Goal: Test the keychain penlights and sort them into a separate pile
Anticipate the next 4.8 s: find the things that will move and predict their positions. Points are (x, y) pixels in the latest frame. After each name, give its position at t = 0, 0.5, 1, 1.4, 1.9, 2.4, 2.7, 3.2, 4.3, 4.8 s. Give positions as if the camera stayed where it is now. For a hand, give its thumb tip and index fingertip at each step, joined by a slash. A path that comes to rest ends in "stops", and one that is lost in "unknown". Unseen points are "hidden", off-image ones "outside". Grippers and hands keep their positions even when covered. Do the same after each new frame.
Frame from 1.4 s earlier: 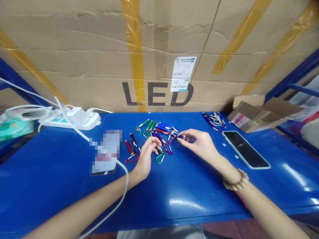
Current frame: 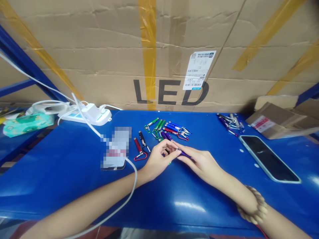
purple keychain penlight: (183, 154) (183, 154) (184, 153) (186, 155) (181, 157) (180, 155) (182, 154) (181, 157) (181, 159) (178, 159)
left hand: (180, 151)/(178, 150) (180, 149)/(176, 149) (179, 149)/(173, 150) (180, 151)/(174, 152) (173, 145)/(172, 148) (167, 142)/(170, 147) stops
right hand: (179, 157)/(171, 142) (180, 156)/(172, 146) (178, 154)/(174, 151) (178, 155)/(174, 155) (176, 160)/(172, 158) (175, 160)/(172, 155) (176, 158)/(172, 152) (174, 161)/(172, 157) (173, 163)/(171, 159) (174, 162)/(169, 160)

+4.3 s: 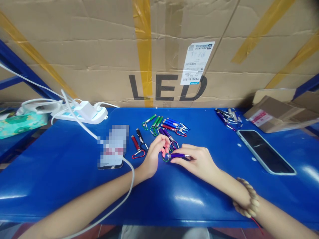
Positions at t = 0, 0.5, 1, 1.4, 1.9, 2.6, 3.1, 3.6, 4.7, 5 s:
purple keychain penlight: (179, 156) (176, 156) (177, 158) (180, 157) (177, 154) (180, 157) (175, 155) (174, 153) (220, 114) (218, 116)
right hand: (171, 160)/(170, 156) (172, 159)/(167, 156) (170, 162)/(168, 158) (171, 164)/(170, 159) (172, 160)/(168, 154) (171, 164)/(172, 158) (171, 161)/(168, 155) (176, 154)/(169, 153) (210, 123)/(211, 118) (184, 139)/(179, 133)

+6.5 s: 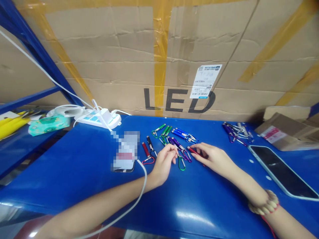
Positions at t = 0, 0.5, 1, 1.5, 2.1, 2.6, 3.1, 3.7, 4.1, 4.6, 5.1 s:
red keychain penlight: (193, 151) (195, 152) (188, 154) (187, 155) (188, 160) (188, 157) (193, 157) (191, 162) (190, 160) stops
left hand: (175, 152)/(177, 154) (176, 152)/(177, 157) (182, 150)/(178, 157) (185, 154)/(177, 155) (182, 152)/(178, 160) (182, 151)/(177, 159) (172, 147)/(175, 153) stops
right hand: (193, 153)/(190, 149) (193, 153)/(192, 152) (190, 157)/(181, 151) (188, 159)/(178, 154) (185, 164)/(180, 156) (187, 159)/(182, 156) (189, 159)/(189, 159) (184, 166)/(187, 164) (185, 166)/(185, 163) (184, 165)/(184, 162) (184, 163)/(185, 163)

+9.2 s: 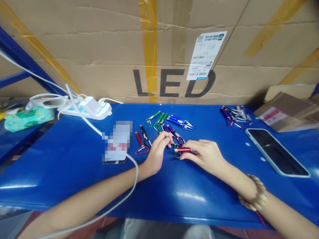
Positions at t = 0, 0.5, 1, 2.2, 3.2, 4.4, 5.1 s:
red keychain penlight: (184, 151) (183, 152) (183, 151) (185, 143) (227, 116) stops
red keychain penlight: (140, 139) (140, 139) (140, 139) (140, 139) (140, 139) (151, 132) (163, 138)
left hand: (168, 138)/(171, 143) (168, 137)/(171, 143) (168, 137)/(171, 143) (168, 137)/(171, 142) (172, 141)/(174, 147) (177, 147)/(167, 128) (188, 167)/(190, 145)
right hand: (179, 157)/(179, 152) (177, 158)/(179, 154) (178, 158)/(178, 153) (183, 143)/(182, 137) (212, 123)/(218, 122) (199, 125)/(198, 121) (180, 149)/(175, 145)

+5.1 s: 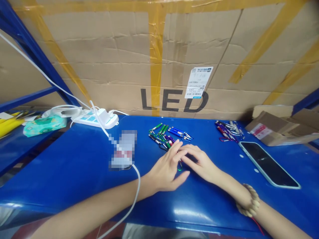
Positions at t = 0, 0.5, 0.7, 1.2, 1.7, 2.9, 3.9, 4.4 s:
red keychain penlight: (165, 147) (174, 152) (179, 154) (184, 153) stops
left hand: (187, 173)/(188, 152) (184, 170)/(190, 154) (176, 155)/(180, 146) (176, 153)/(181, 150) (175, 151)/(178, 148) (178, 155)/(181, 153) (173, 148)/(176, 149) (168, 145)/(171, 145)
right hand: (180, 157)/(176, 153) (180, 158)/(178, 157) (180, 157)/(177, 153) (182, 155)/(182, 151) (183, 152)/(181, 148) (182, 155)/(176, 150) stops

